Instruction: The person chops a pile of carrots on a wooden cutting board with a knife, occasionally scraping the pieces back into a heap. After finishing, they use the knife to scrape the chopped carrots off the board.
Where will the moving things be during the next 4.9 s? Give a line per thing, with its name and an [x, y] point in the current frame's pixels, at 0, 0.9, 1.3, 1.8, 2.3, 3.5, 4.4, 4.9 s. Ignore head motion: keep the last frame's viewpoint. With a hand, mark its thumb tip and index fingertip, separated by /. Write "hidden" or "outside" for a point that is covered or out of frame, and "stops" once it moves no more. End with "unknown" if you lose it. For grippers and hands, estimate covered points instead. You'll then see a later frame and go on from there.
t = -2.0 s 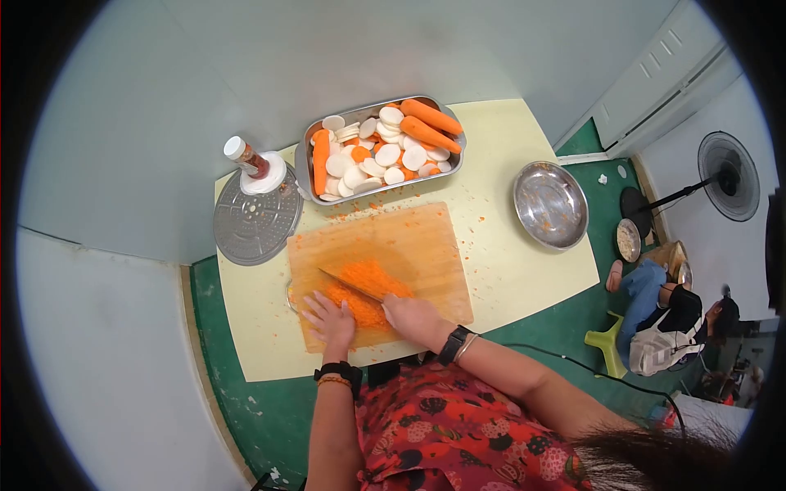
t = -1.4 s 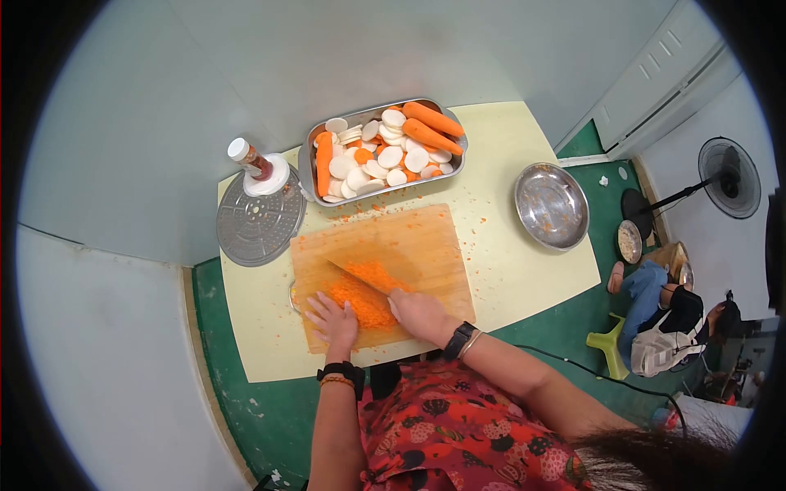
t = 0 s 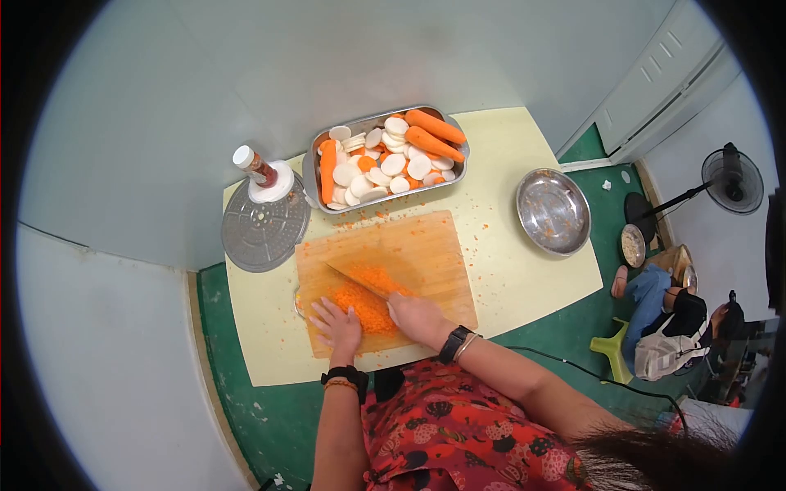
kitchen knife: [365, 284] [365, 292] [378, 309] [376, 302] [372, 291] [360, 297] [364, 291] [369, 284]
right hand: [390, 306]/[398, 307] [390, 312]/[398, 312] [408, 328]/[416, 327] [404, 324]/[413, 321] [394, 316]/[404, 315] [386, 316]/[394, 316] [389, 311]/[398, 312] [395, 309]/[403, 308]

